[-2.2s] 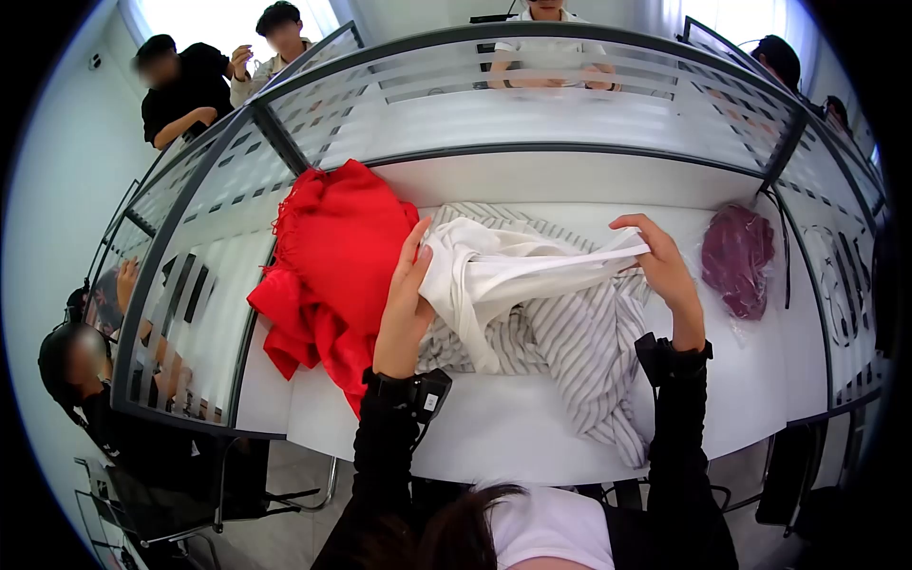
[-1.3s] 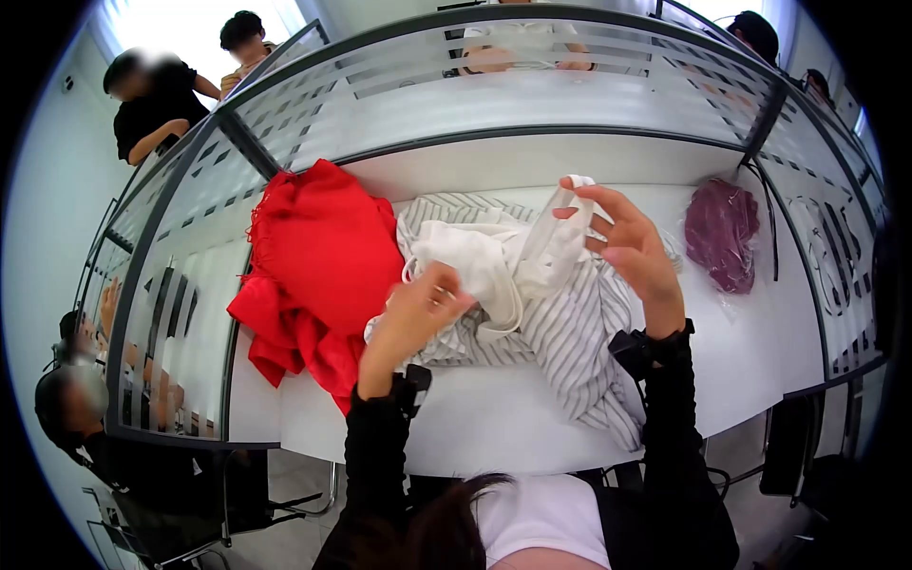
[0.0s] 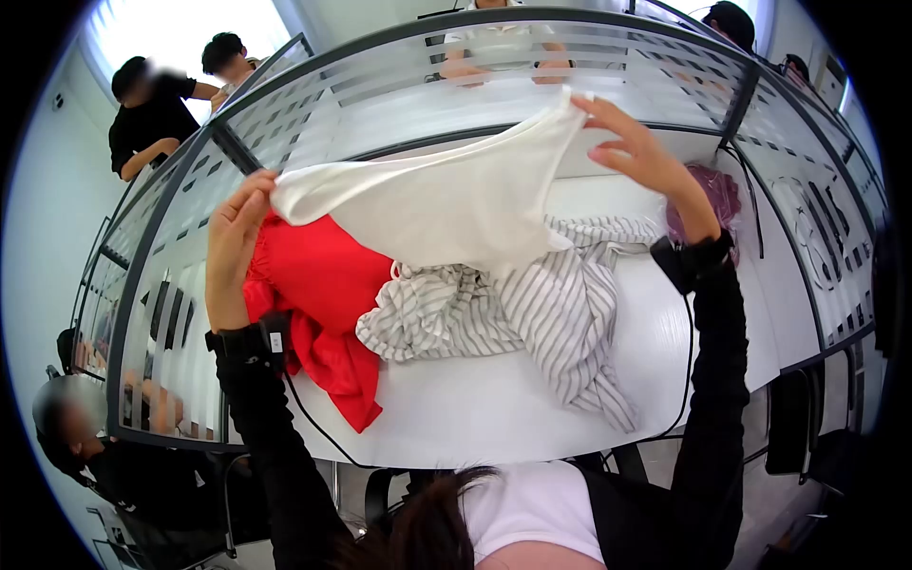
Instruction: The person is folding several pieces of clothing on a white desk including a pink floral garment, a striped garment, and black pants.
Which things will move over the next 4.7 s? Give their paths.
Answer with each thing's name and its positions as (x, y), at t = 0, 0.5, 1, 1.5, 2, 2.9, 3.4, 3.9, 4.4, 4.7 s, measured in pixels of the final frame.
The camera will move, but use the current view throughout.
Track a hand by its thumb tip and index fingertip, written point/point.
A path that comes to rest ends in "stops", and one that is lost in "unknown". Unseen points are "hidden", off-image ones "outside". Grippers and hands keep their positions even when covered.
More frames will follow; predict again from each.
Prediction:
white tank top: (449, 207) (482, 190) (437, 137) (521, 215) (525, 255) (492, 256) (464, 242) (426, 223) (484, 331) (477, 338)
left hand: (261, 195)/(269, 178) (443, 238)/(434, 214) (275, 189)/(275, 191) (426, 254)/(432, 249) (383, 309)/(377, 224) (245, 134)/(250, 112) unknown
right hand: (592, 154)/(574, 100) (495, 74)/(460, 19) outside (623, 51)/outside (714, 22)/outside (711, 104)/(710, 91) unknown

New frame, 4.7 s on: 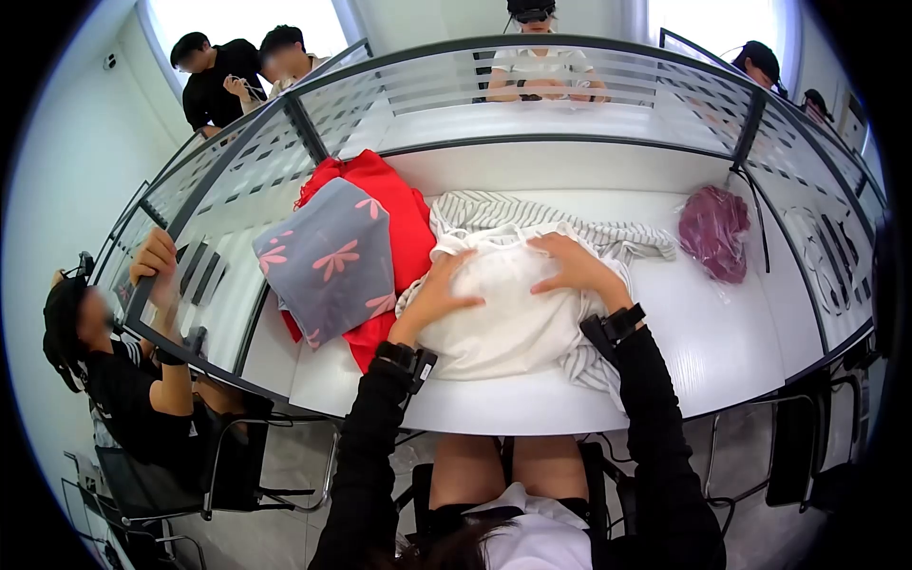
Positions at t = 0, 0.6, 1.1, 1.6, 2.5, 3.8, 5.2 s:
white tank top: (499, 306) (467, 385) (211, 332) hidden hidden hidden hidden
white striped garment: (598, 245) (598, 245) (598, 245) (598, 245) (624, 248) (675, 272) (675, 272)
black jeans: hidden hidden hidden hidden (218, 436) (391, 227) (563, 218)
left hand: (477, 297)/(471, 259) (437, 355)/(423, 322) (216, 356)/(221, 350) (245, 354)/(249, 352) (394, 303)/(356, 273) (410, 244)/(408, 233) (488, 280)/(490, 274)
right hand: (538, 270)/(535, 244) (492, 314)/(482, 303) (502, 363)/(493, 359) (519, 338)/(511, 336) (649, 251)/(651, 237) (625, 261)/(624, 254) (580, 254)/(610, 239)

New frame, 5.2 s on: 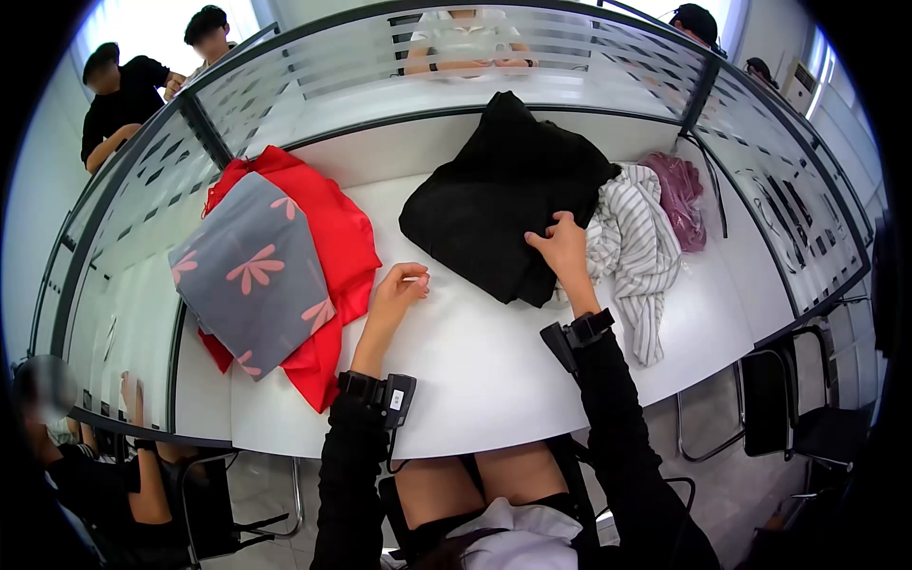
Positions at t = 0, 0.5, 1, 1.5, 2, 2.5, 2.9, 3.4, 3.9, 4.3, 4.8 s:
black jeans: (506, 199) (469, 216) (464, 239) (432, 251) (424, 254) (449, 236) (432, 245) (450, 235) (451, 237) (438, 234) (439, 221)
left hand: (423, 279)/(424, 271) (389, 272)/(399, 255) (369, 264)/(358, 260) (352, 269)/(335, 265) (386, 315)/(353, 260) (341, 274)/(335, 269) (276, 283)/(280, 269) (345, 303)/(329, 256) (381, 296)/(367, 264) (347, 281)/(335, 265) (385, 300)/(387, 264)
right hand: (525, 236)/(557, 215) (431, 317)/(416, 302) (561, 210)/(551, 206) (500, 164)/(503, 171) (386, 330)/(384, 327) (400, 349)/(395, 340) (429, 229)/(428, 214) (448, 245)/(471, 222) (445, 249)/(468, 228) (441, 253)/(451, 214) (451, 276)/(435, 241)

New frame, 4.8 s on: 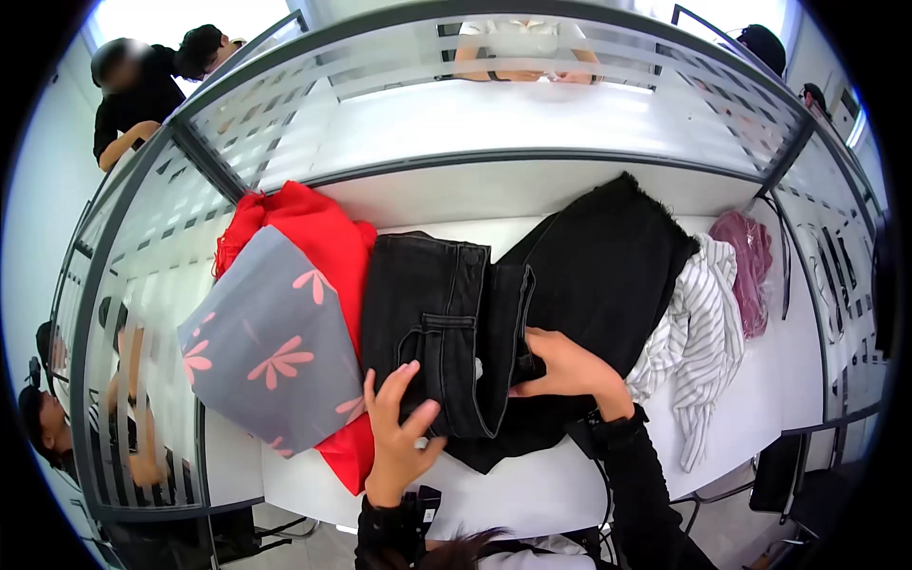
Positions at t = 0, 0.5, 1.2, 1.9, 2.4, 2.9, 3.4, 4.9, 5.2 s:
black jeans: (506, 328) (511, 336) (491, 343) (513, 364) (506, 347) (502, 349) (520, 345) (468, 291) (482, 268)
small black garment: hidden hidden (199, 452) (199, 452) (254, 451) (99, 379) (258, 246) stops
left hand: (437, 423)/(444, 401) (401, 422)/(376, 422) (297, 349)/(272, 320) (379, 447)/(376, 416) (271, 465)/(234, 424) unknown
right hand: (512, 394)/(497, 344) (486, 409)/(479, 373) (632, 264)/(660, 262) (658, 296)/(685, 286) (641, 303)/(658, 280) (633, 304)/(650, 278) (633, 313)/(635, 289) unknown

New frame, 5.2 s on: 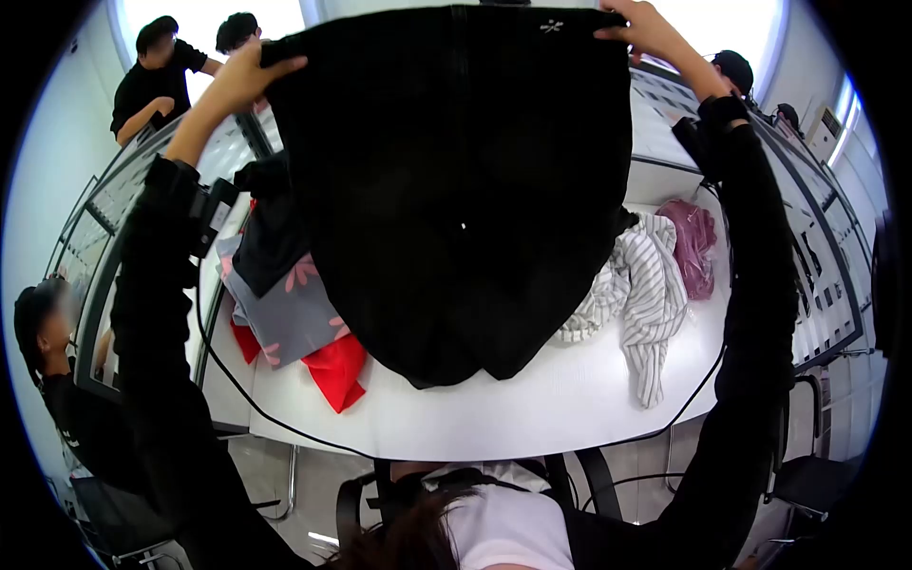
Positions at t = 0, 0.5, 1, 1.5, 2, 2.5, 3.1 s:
black jeans: (456, 185) (481, 274) (497, 362) (500, 362) (493, 377) (502, 381) (550, 342)
left hand: (304, 60)/(268, 80) (295, 341)/(312, 328) (403, 501)/(400, 468) (402, 487)/(406, 464) (406, 499)/(424, 487) (426, 506)/(449, 500) (600, 396)/(643, 384)
right hand: (599, 34)/(610, 18) (664, 273)/(671, 265) (624, 420)/(636, 405) (610, 415)/(616, 393) (622, 408)/(613, 392) (650, 399)/(651, 378) (617, 401)/(626, 359)

